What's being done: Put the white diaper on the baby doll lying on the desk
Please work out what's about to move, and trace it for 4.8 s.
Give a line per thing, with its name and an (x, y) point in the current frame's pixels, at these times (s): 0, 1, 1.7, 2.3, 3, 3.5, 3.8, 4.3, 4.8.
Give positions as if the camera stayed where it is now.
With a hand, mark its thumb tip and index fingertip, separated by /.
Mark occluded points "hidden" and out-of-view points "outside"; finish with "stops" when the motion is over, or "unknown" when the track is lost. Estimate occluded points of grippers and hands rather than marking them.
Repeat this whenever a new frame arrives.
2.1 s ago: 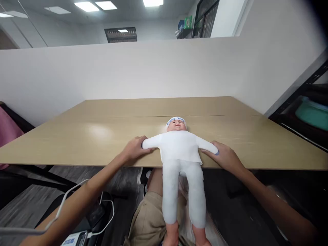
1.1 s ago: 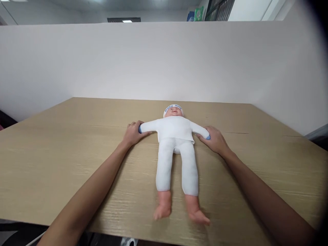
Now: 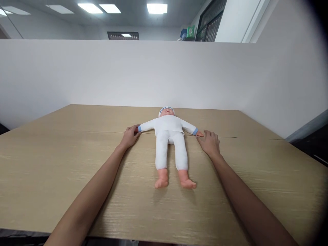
white diaper: outside outside outside outside outside outside outside outside (183, 236)
left hand: (140, 132)/(140, 126) (136, 133)/(135, 130) (135, 133)/(134, 128) outside outside unknown
right hand: (198, 136)/(203, 131) (200, 134)/(200, 131) (202, 137)/(202, 128) outside outside unknown

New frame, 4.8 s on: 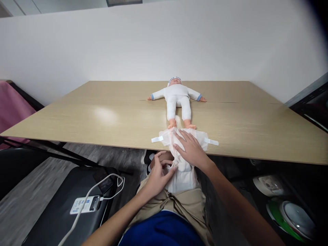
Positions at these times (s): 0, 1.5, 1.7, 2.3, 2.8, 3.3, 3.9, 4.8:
white diaper: (182, 160) (179, 151) (180, 150) (174, 123) (175, 112) stops
left hand: (176, 167)/(166, 153) (181, 121)/(187, 121) (184, 116)/(191, 114) (187, 87)/(190, 78) (183, 91)/(186, 83) (169, 113)/(174, 108) (158, 118)/(169, 117) (170, 121)/(170, 112)
right hand: (175, 144)/(174, 133) (174, 146)/(172, 133) (174, 144)/(172, 130) (168, 107)/(168, 101) (177, 98)/(180, 97) (190, 109)/(184, 106) (194, 118)/(183, 115) (186, 119)/(181, 115)

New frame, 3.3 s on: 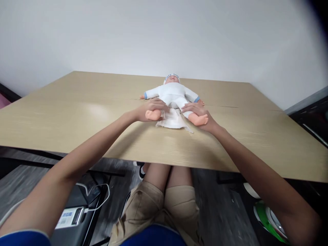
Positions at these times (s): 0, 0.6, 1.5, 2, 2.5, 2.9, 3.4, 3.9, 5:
baby doll in white outfit: (173, 96) (173, 97) (170, 104) stops
white diaper: (173, 118) (173, 118) (173, 116) (173, 104) (170, 102) (171, 109) (171, 114) (171, 113) (167, 113)
left hand: (164, 120)/(171, 114) (152, 123)/(165, 122) (165, 127)/(166, 116) (166, 93)/(166, 95) (167, 88)/(167, 93) (161, 91)/(161, 92) (188, 104)/(185, 100) (185, 106)/(184, 97) (149, 101)/(147, 106)
right hand: (189, 116)/(182, 112) (193, 125)/(181, 121) (184, 126)/(178, 121) (185, 94)/(181, 96) (178, 89)/(176, 95) (187, 96)/(190, 95) (191, 113)/(197, 115) (183, 95)/(185, 102) (160, 102)/(164, 100)

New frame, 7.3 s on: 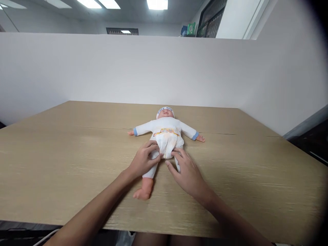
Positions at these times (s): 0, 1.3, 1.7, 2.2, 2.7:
left hand: (163, 154)/(160, 155) (163, 151)/(162, 150) (160, 147)/(160, 150) (150, 140)/(150, 136) (150, 137)/(156, 127)
right hand: (168, 161)/(168, 157) (171, 154)/(172, 157) (173, 151)/(174, 153) (180, 145)/(179, 139) (180, 140)/(175, 128)

